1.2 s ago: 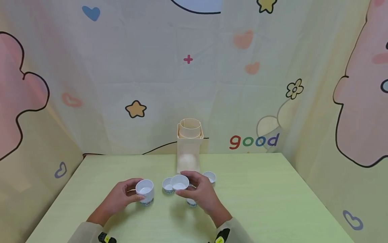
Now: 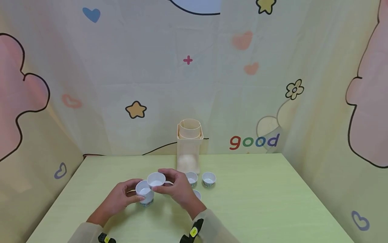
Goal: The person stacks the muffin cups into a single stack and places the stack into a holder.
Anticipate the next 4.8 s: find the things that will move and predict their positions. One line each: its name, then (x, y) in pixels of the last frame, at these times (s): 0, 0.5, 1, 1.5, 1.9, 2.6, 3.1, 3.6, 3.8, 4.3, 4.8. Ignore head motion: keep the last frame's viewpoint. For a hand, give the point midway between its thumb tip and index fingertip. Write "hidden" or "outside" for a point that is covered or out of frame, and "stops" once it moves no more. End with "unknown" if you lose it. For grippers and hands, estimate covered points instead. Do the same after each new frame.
white patterned muffin cup: (156, 181) (152, 179) (146, 181) (145, 184) (145, 186) stops
right hand: (160, 175) (156, 173) (152, 175) (151, 177) (150, 179) (150, 181) (150, 181) (150, 181) (151, 181) (158, 182) (172, 183)

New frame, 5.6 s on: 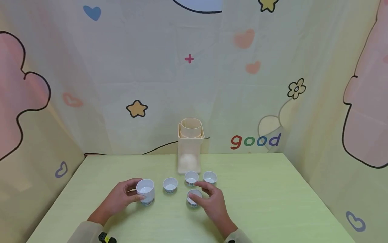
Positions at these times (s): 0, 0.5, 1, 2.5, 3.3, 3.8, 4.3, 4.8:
white patterned muffin cup: (195, 198) (195, 198) (195, 198) (191, 199) (180, 196) (171, 191) (161, 188) (151, 183)
right hand: (194, 184) (195, 189) (194, 191) (191, 192) (181, 189) (173, 184) (163, 181) (155, 176)

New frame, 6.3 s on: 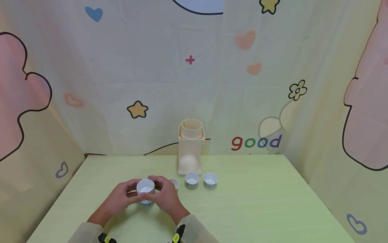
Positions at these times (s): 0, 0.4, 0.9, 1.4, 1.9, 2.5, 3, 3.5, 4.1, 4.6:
right hand: (150, 180) (150, 180) (150, 181) (153, 182) (170, 180) (195, 171) (207, 168) (209, 169) (208, 172) (209, 174)

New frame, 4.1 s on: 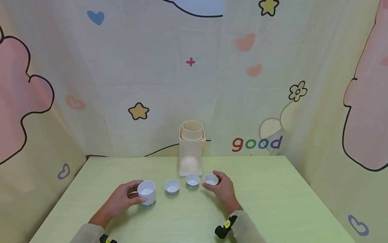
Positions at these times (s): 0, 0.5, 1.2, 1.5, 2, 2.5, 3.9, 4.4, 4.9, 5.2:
white patterned muffin cup: (211, 181) (211, 181) (210, 183) (207, 184) (199, 183) (189, 182) (156, 181) (150, 182) (146, 183) (147, 185)
right hand: (209, 174) (210, 175) (208, 177) (205, 177) (198, 176) (188, 176) (159, 175) (153, 175) (150, 176) (150, 178)

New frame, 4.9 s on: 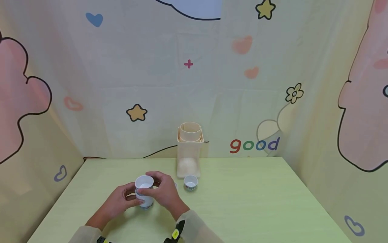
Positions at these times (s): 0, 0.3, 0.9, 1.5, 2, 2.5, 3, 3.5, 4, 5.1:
right hand: (148, 178) (148, 179) (148, 182) (149, 183) (149, 183) (157, 183) (174, 179) (192, 171) (193, 174) (192, 177)

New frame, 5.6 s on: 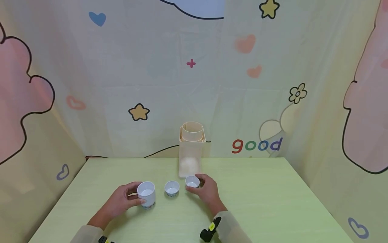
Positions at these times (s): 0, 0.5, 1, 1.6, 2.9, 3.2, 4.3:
white patterned muffin cup: (192, 184) (189, 186) (185, 188) (178, 188) (154, 182) (152, 182) (146, 187)
right hand: (193, 177) (190, 181) (186, 182) (179, 182) (159, 176) (157, 176) (151, 179)

